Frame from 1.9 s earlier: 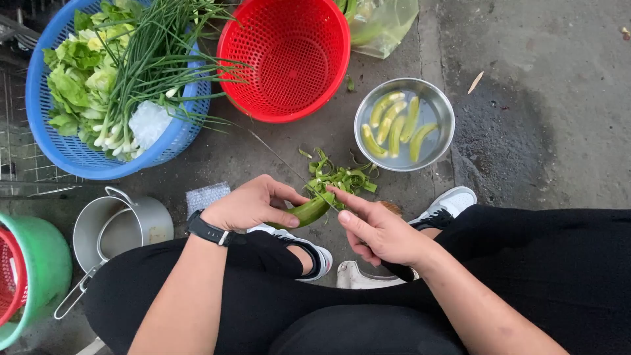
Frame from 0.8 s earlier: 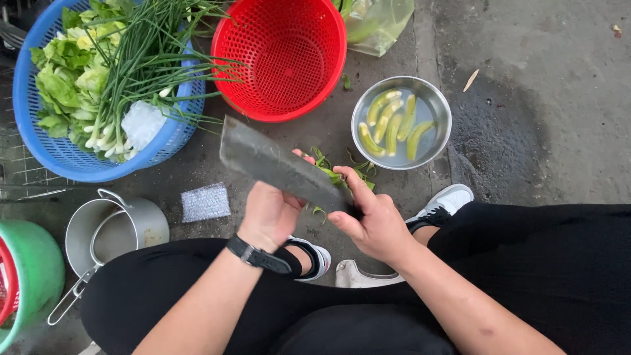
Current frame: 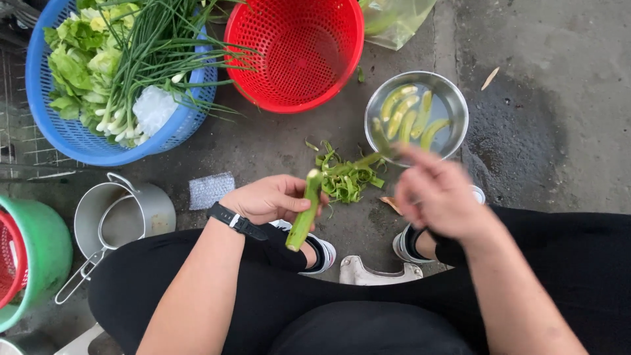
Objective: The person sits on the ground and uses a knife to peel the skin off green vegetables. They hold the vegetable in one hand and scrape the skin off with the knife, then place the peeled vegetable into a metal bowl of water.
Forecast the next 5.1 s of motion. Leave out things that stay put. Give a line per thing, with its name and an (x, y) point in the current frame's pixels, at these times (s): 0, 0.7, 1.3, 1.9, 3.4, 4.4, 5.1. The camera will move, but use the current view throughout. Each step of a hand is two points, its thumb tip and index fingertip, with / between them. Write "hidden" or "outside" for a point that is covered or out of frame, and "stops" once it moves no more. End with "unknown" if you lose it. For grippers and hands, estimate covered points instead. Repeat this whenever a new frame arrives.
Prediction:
cleaver knife with black handle: (385, 146) (349, 148) (336, 146) (397, 128) (276, 199) (349, 152) (285, 208)
small green banana: (306, 210) (322, 170) (338, 182) (309, 155) (317, 166) (311, 170) (322, 175)
left hand: (314, 206)/(325, 202) (328, 178)/(318, 151) (346, 185)/(335, 161) (314, 163)/(300, 135) (308, 150)/(320, 141) (312, 151)/(315, 153) (317, 153)/(333, 152)
right hand: (410, 171)/(391, 142) (368, 177)/(357, 163) (359, 187)/(343, 165) (415, 136)/(399, 191) (325, 236)/(322, 185) (374, 188)/(374, 156) (329, 236)/(326, 189)

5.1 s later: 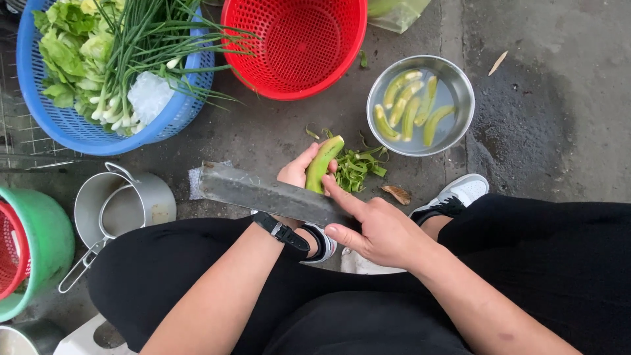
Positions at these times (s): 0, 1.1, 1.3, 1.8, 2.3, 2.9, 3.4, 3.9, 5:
cleaver knife with black handle: (284, 199) (369, 126) (358, 128) (346, 122) (424, 98) (347, 139) (270, 199) (282, 174) (375, 118)
small green banana: (321, 165) (319, 155) (337, 150) (342, 152) (314, 135) (295, 144) (314, 157) (315, 156) (317, 162)
left hand: (316, 141)/(333, 141) (305, 136)/(318, 127) (333, 158)/(330, 136) (348, 168)/(340, 142) (309, 149)/(299, 122) (283, 130)/(291, 106) (304, 142)/(326, 139) (309, 145)/(330, 143) (311, 148)/(338, 133)
right hand: (329, 227)/(326, 179) (388, 161)/(378, 151) (377, 168)/(365, 151) (370, 179)/(346, 168) (436, 124)/(411, 156) (365, 171)/(351, 167) (327, 229)/(330, 171) (341, 222)/(335, 174) (401, 172)/(392, 149)

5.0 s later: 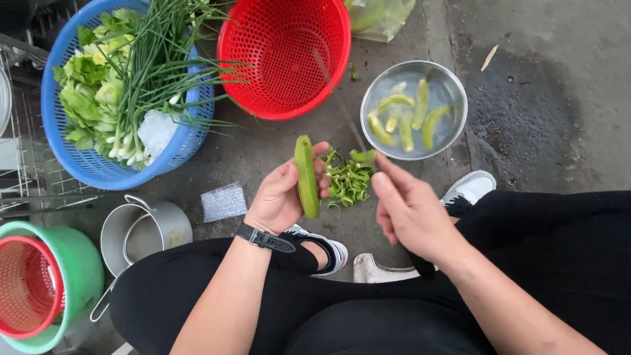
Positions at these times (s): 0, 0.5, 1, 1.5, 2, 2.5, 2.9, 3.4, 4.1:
cleaver knife with black handle: (353, 130) (314, 156) (269, 227) (316, 147) (389, 104) (321, 144) (299, 165) (330, 138) (378, 227)
small green banana: (307, 177) (310, 177) (320, 180) (314, 196) (323, 176) (317, 166) (322, 163) (321, 164) (239, 138)
left hand: (298, 165)/(325, 147) (294, 153)/(316, 144) (309, 158)/(334, 158) (311, 167)/(329, 155) (324, 193)/(324, 161) (335, 183)/(320, 163) (327, 180)/(326, 167) (332, 179)/(320, 162) (259, 142)/(229, 131)
right hand: (381, 179)/(374, 157) (355, 204)/(349, 167) (329, 251)/(325, 187) (363, 203)/(351, 169) (407, 151)/(388, 199) (355, 199)/(341, 175) (344, 216)/(338, 176) (361, 193)/(332, 198) (364, 178)/(367, 176)

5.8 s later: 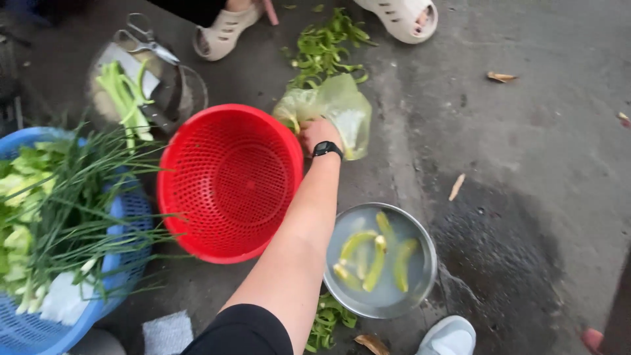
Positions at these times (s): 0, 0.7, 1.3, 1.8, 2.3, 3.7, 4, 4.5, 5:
small green banana: hidden (320, 121) (202, 316) outside outside outside outside outside outside
left hand: (318, 125)/(312, 122) (327, 118)/(317, 114) (224, 330)/(230, 295) outside outside outside outside outside outside

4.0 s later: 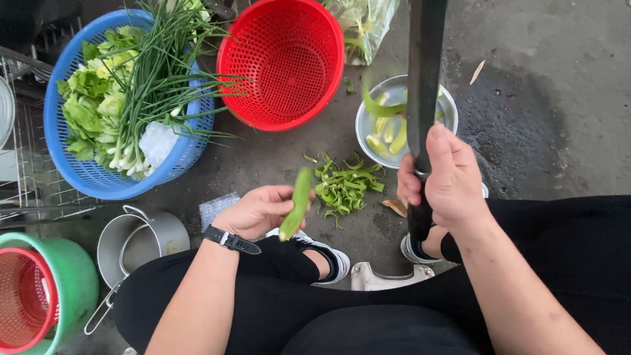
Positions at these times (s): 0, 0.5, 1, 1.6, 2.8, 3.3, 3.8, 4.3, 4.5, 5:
cleaver knife with black handle: (424, 89) (338, 162) (322, 164) (302, 185) (327, 132) (331, 170) (317, 171) (270, 203) (269, 207) (370, 96)
small green banana: (297, 204) (300, 184) (305, 189) (305, 211) (308, 177) (287, 167) (294, 178) (310, 179) (312, 178) (292, 178)
left hand: (297, 204)/(311, 194) (307, 184)/(314, 171) (312, 192)/(315, 184) (312, 216)/(317, 207) (312, 177)/(314, 159) (285, 149)/(290, 149) (287, 154)/(299, 166) (302, 160)/(315, 181) (303, 157)/(319, 185) (282, 158)/(294, 170)
right hand: (432, 129)/(409, 154) (352, 185)/(350, 191) (344, 192)/(352, 186) (337, 218)/(331, 194) (366, 187)/(343, 190) (349, 192)/(340, 203) (338, 199)/(328, 183) (317, 236)/(312, 195) (318, 236)/(312, 194) (392, 165)/(379, 133)

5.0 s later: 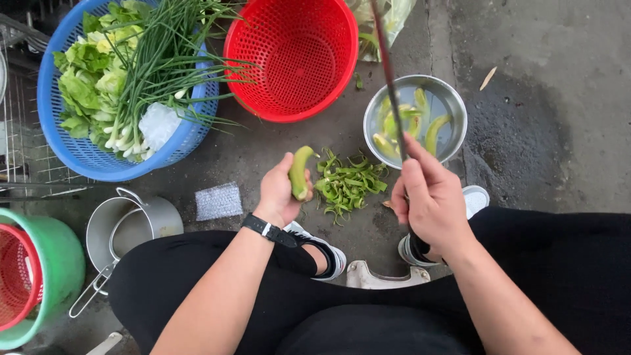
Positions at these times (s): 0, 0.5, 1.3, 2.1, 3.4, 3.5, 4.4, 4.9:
cleaver knife with black handle: (392, 94) (321, 165) (285, 193) (388, 104) (279, 196) (280, 196) (362, 100) (363, 126)
small green banana: (299, 173) (301, 162) (320, 172) (312, 170) (312, 174) (313, 174) (333, 199) (337, 179)
left hand: (291, 152)/(302, 165) (291, 141)/(310, 146) (312, 150)/(329, 167) (306, 149)/(323, 151) (305, 161)/(305, 165) (305, 161)/(305, 165) (341, 182)/(350, 178) (336, 174)/(336, 151)
right hand: (409, 167)/(398, 133) (352, 206)/(344, 170) (330, 230)/(322, 189) (406, 173)/(391, 137) (326, 233)/(325, 187) (326, 232)/(325, 188) (408, 174)/(397, 136) (388, 177)/(377, 158)

